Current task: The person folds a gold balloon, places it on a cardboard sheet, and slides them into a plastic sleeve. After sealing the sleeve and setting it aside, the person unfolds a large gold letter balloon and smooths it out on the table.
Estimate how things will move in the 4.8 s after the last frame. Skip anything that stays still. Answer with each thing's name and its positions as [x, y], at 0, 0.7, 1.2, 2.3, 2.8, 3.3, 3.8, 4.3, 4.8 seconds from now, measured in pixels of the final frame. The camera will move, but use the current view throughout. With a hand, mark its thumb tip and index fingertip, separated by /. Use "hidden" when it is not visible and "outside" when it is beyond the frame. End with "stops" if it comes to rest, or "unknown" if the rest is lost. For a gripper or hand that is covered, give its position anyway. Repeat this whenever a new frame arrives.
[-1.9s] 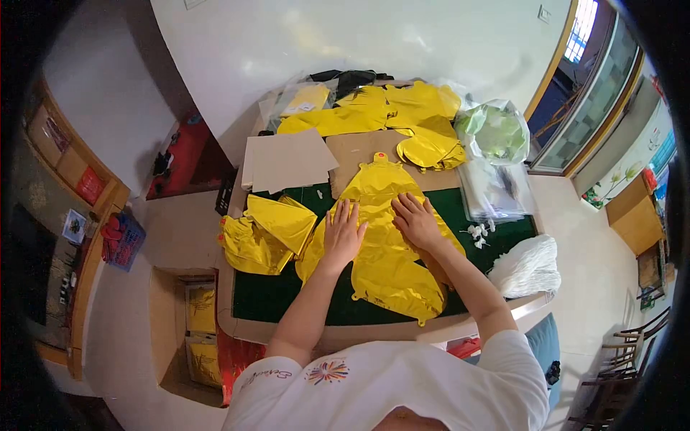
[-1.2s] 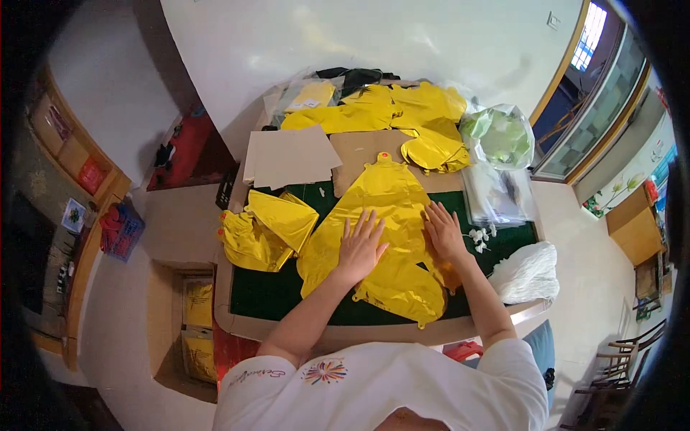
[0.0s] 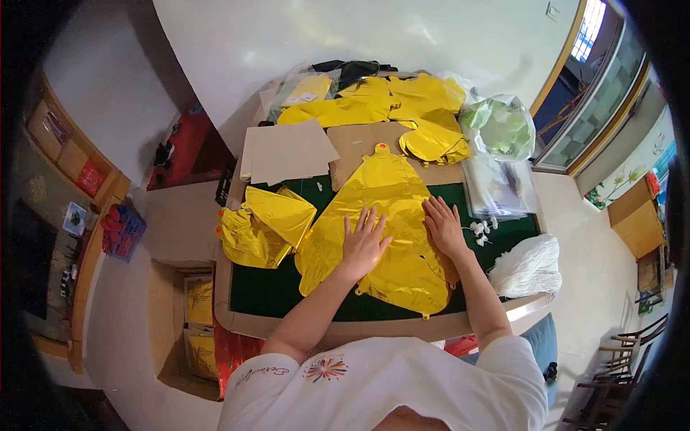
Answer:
gold foil letter balloon: [336, 108] [336, 108] [336, 108] [336, 108] [336, 108] [343, 107] [353, 88] [361, 108] [364, 106]

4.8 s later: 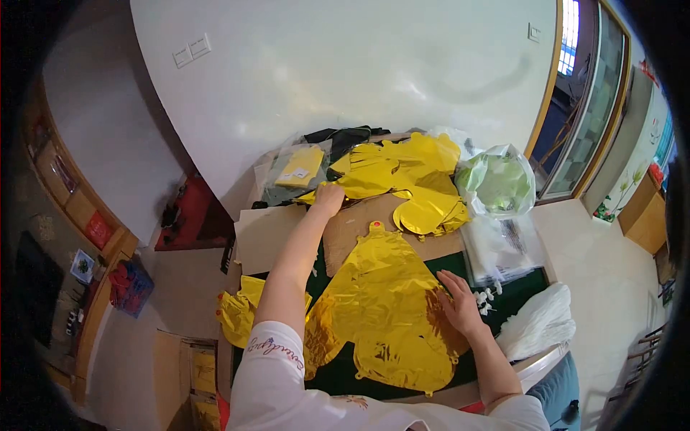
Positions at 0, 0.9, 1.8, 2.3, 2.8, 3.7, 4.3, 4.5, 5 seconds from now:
gold foil letter balloon: [354, 183] [336, 136] [292, 112] [290, 141] [342, 252] [419, 192] [528, 274] [524, 284] [488, 281]
gold foil letter balloon: hidden [342, 142] [313, 126] [278, 154] [212, 195] [255, 222] [301, 148] [322, 178] [331, 209]
left hand: [337, 198]/[335, 199] [302, 111]/[299, 113] [251, 94]/[254, 91] [283, 91]/[283, 89] [325, 188]/[326, 181] [280, 147]/[270, 147] [316, 137]/[311, 134] [356, 168]/[356, 153] [369, 224]/[365, 180]
right hand: [441, 294]/[441, 274] [442, 295]/[442, 274] [441, 296]/[442, 275] [440, 295]/[440, 276] [386, 196]/[387, 172] [481, 149]/[481, 147] [571, 236]/[569, 235] [565, 248]/[563, 247] [526, 232]/[525, 231]

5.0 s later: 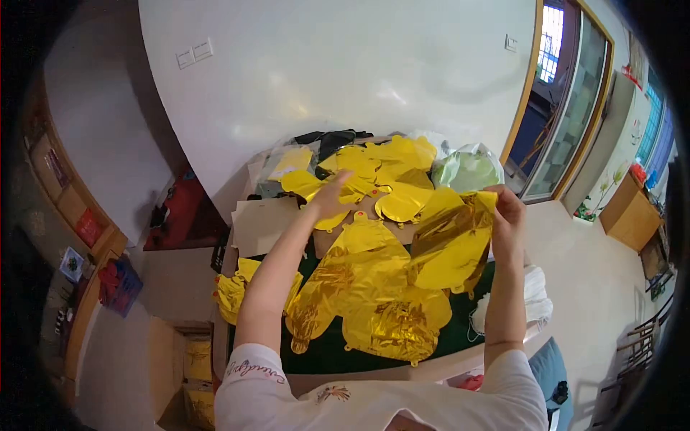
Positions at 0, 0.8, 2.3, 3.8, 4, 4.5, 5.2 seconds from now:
gold foil letter balloon: [453, 239] [391, 248] [379, 295] [368, 300] [368, 301] [372, 295] [371, 293]
left hand: [354, 208]/[351, 171] [362, 261]/[346, 251] [348, 280]/[334, 263] [341, 274]/[339, 267] [342, 274]/[340, 266] [348, 278]/[347, 272] [335, 277]/[332, 271]
right hand: [480, 198]/[480, 198] [403, 207]/[403, 209] [398, 293]/[397, 284] [313, 224]/[320, 214] [316, 211]/[321, 207] [320, 189]/[316, 182] [394, 281]/[394, 274]

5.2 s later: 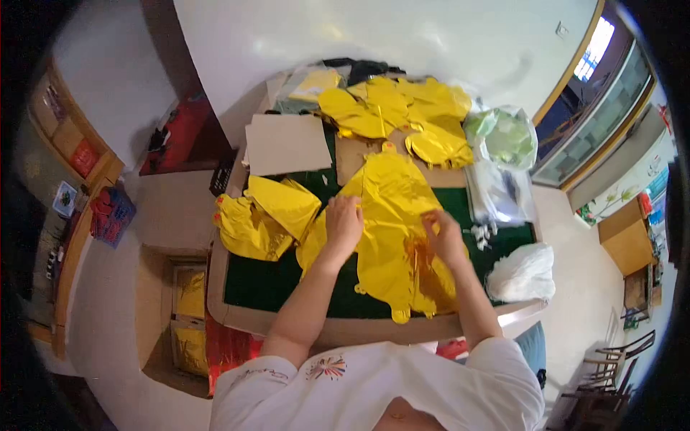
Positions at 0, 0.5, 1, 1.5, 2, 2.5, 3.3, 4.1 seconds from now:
left hand: [359, 209]/[357, 202] [363, 287]/[361, 278] [367, 293]/[373, 281] [367, 292]/[373, 282] [366, 293]/[372, 282] [366, 293]/[372, 282] [361, 251]/[357, 231] [369, 239]/[363, 215]
right hand: [424, 223]/[425, 215] [441, 276]/[446, 269] [458, 290]/[467, 285] [453, 298]/[455, 292] [445, 297]/[457, 289] [440, 302]/[446, 296] [450, 231]/[449, 212] [418, 221]/[419, 205]

